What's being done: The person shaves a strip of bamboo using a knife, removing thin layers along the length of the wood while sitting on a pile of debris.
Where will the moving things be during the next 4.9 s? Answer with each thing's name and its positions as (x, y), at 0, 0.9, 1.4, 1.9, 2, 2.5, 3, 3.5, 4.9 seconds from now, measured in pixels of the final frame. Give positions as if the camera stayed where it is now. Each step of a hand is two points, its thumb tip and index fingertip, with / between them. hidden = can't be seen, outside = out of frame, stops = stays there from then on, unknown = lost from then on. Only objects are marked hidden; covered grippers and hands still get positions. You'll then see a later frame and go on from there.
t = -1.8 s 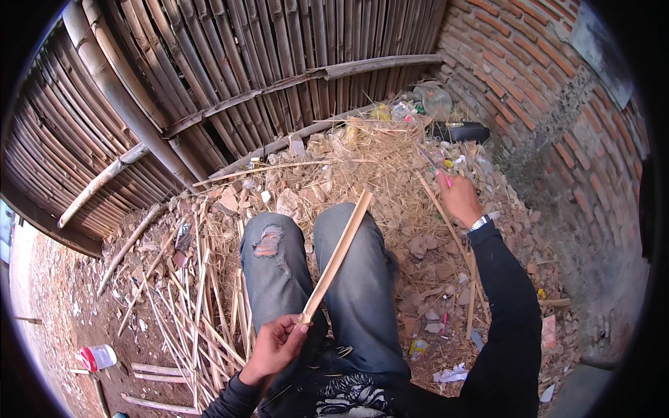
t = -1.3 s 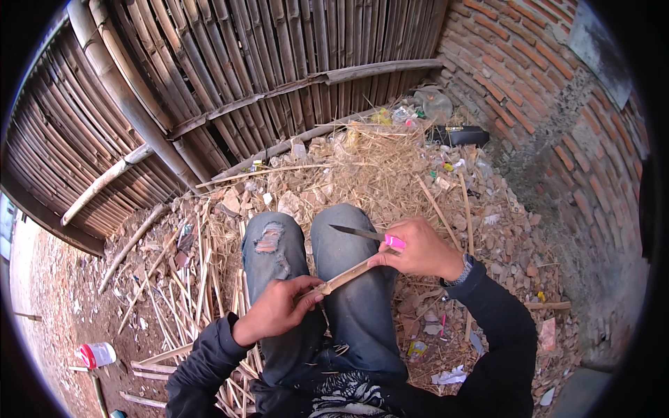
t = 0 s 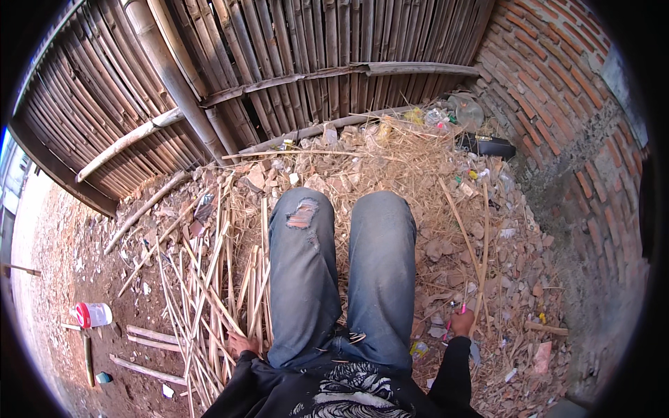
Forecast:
knife with pink handle: (464, 302) (461, 139) (398, 141) (372, 144) (387, 146) (513, 231) (493, 232) (461, 236) (510, 290)
narrow pale bamboo strip: hidden (265, 247) (246, 216) (236, 152) (235, 165) (271, 225) stops
bamboo strip with frayed tip: hidden hidden hidden hidden hidden hidden hidden (212, 272) (131, 260)
left hand: (249, 335)/(227, 331) (262, 305)/(257, 304) (244, 254)/(241, 247) (239, 199)/(235, 191) (237, 206)/(230, 197) (247, 342)/(225, 329) (203, 293)/(190, 288) (208, 280)/(201, 278) (54, 251)/(61, 237)
right hand: (456, 313)/(457, 314) (444, 158)/(458, 162) (389, 160)/(400, 169) (362, 167)/(366, 175) (373, 167)/(383, 176) (490, 237)/(493, 243) (469, 239)/(474, 244) (436, 244)/(443, 251) (495, 283)/(497, 289)

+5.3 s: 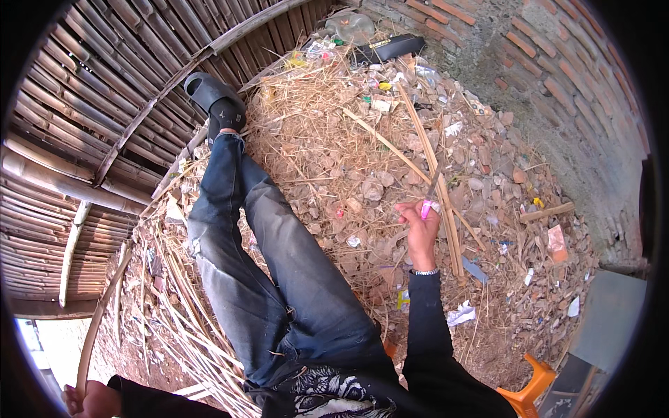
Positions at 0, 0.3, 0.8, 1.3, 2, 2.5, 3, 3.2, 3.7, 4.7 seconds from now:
knife with pink handle: (431, 194) (351, 187) (283, 170) (212, 185) (129, 209) (221, 209) (243, 254) (242, 253) (274, 172) (243, 198)
bamboo strip with frayed tip: (91, 284) (90, 226) (230, 283) (246, 233) (233, 277) (221, 293) (225, 297) (226, 296) (223, 298) (230, 296)
right hand: (404, 207)/(411, 216) (329, 206)/(335, 217) (275, 196)/(291, 200) (174, 294)/(174, 281) (155, 216)/(160, 207) (225, 223)/(232, 213) (245, 264)/(266, 260) (245, 261)/(265, 255) (269, 181)/(288, 190) (243, 213)/(265, 214)

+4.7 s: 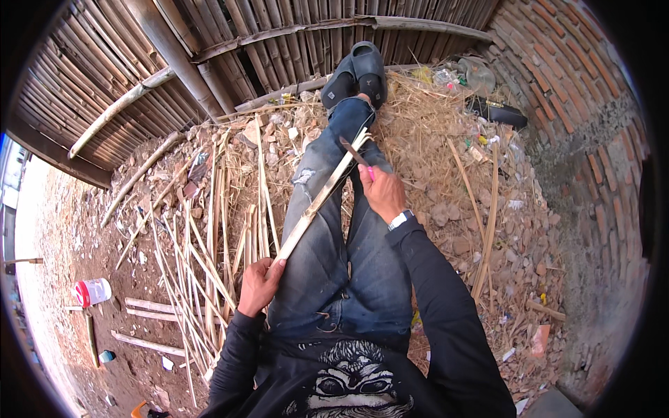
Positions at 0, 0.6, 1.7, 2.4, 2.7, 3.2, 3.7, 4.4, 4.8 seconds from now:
knife with pink handle: (361, 160) (379, 145) (389, 143) (315, 247) (297, 265) (308, 244) (341, 206) (322, 224) (318, 228)
bamboo strip with frayed tip: (293, 239) (288, 239) (314, 217) (322, 185) (328, 185) (337, 186) (341, 182) (330, 166) (327, 165)
left hand: (281, 262)/(274, 275) (280, 261)/(272, 273) (268, 289)/(256, 287) (283, 264)/(274, 267) (293, 270)/(281, 277) (296, 261)/(294, 274) (298, 267)/(293, 279) (296, 259)/(291, 267) (292, 266)/(285, 275)
right hand: (356, 172)/(369, 184) (390, 155)/(393, 167) (358, 158)/(372, 164) (318, 255)/(332, 257) (305, 270)/(324, 271) (311, 257)/(334, 258) (335, 224)/(355, 230) (325, 235)/(344, 237) (327, 226)/(347, 226)

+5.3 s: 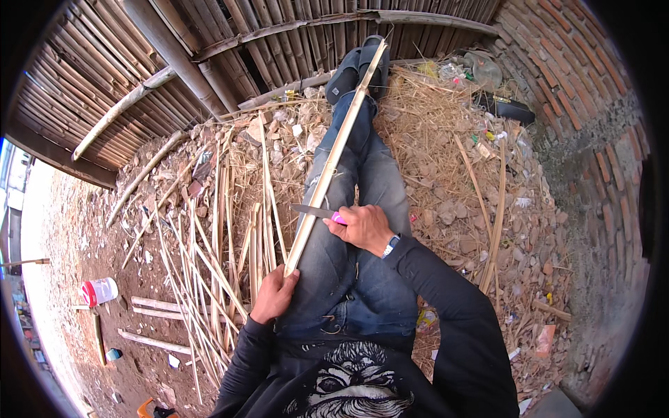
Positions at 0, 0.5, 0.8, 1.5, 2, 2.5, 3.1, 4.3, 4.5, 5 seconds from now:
knife with pink handle: (323, 213) (364, 152) (368, 142) (371, 126) (376, 130) (373, 120) (330, 193) (330, 218) (315, 240) (345, 236)
bamboo strip with frayed tip: (330, 167) (333, 173) (333, 175) (336, 173) (339, 169) (340, 164) (340, 148) (349, 153) stops
left hand: (296, 272)/(289, 283) (288, 289)/(285, 301) (282, 291)/(279, 304) (281, 282)/(271, 293) (286, 278)/(276, 287) (288, 276)/(277, 286) (313, 238)/(301, 251) (330, 252)/(314, 256) (329, 252)/(311, 256) (307, 238)/(314, 250)
right hand: (334, 211)/(355, 213) (359, 166)/(376, 175) (362, 158)/(378, 167) (377, 133)/(376, 147) (379, 136)/(384, 156) (377, 126)/(378, 142) (343, 191)/(352, 207) (338, 218)/(342, 234) (328, 229)/(335, 243) (332, 230)/(345, 237)

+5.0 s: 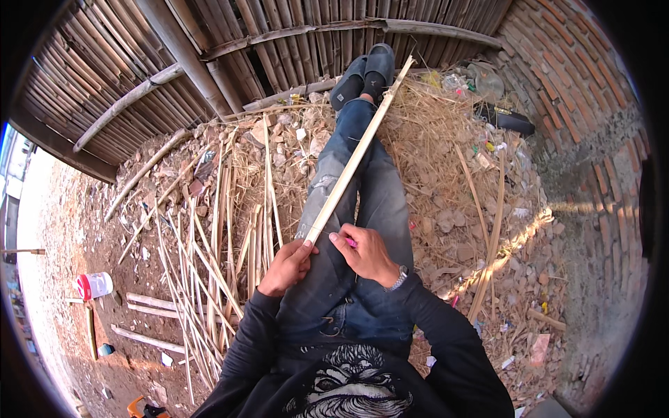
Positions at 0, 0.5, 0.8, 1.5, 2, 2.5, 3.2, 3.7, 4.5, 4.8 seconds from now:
knife with pink handle: (346, 240) (317, 237) (344, 214) (333, 254) (345, 239) (335, 246) (353, 208) (343, 243) (360, 213) (421, 166)
bamboo strip with frayed tip: (355, 159) (350, 159) (343, 171) (344, 167) (341, 177) (342, 168) (334, 178) (342, 183) (338, 191) (333, 206)
left hand: (308, 241)/(315, 254) (309, 252)/(305, 248) (299, 270)/(291, 265) (302, 265)/(291, 257) (299, 277)/(290, 278) (304, 265)/(296, 266) (290, 285)/(284, 293) (295, 286)/(288, 290) (281, 296)/(276, 302) (260, 315)/(258, 322)
right hand: (334, 234)/(346, 242) (321, 243)/(339, 248) (347, 220)/(365, 232) (336, 260)/(357, 261) (350, 245)/(372, 251) (338, 253)/(359, 255) (350, 226)/(371, 233) (346, 254)/(368, 258) (359, 224)/(378, 230) (418, 170)/(429, 188)

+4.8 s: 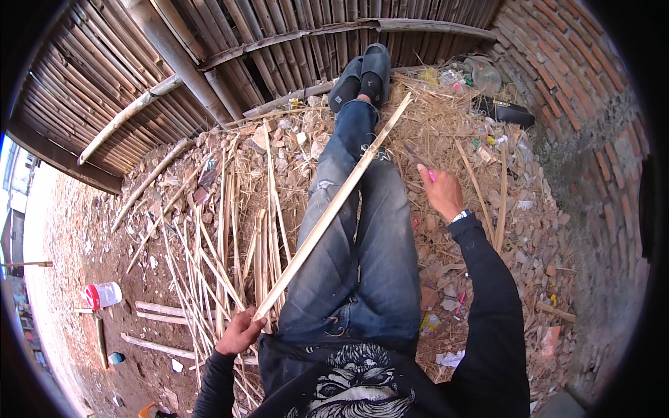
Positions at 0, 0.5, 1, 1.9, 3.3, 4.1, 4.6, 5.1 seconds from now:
knife with pink handle: (420, 163) (346, 242) (358, 218) (423, 177) (345, 221) (315, 248) (369, 180) (314, 255)
bamboo strip with frayed tip: (334, 207) (339, 193) (339, 195) (333, 208) (356, 170) (357, 162) (351, 187) (341, 195)
left hand: (266, 317)/(264, 324) (282, 300)/(278, 305) (275, 304)/(270, 309) (262, 325)/(259, 332) (308, 260)/(311, 265) (314, 255)/(318, 260) (291, 286)/(297, 292) (272, 305)/(279, 310)
right hand: (417, 167)/(429, 185) (349, 249)/(370, 253) (361, 226)/(380, 231) (419, 181)/(434, 196) (347, 227)/(366, 243) (318, 253)/(339, 264) (366, 193)/(379, 211) (322, 254)/(347, 256)

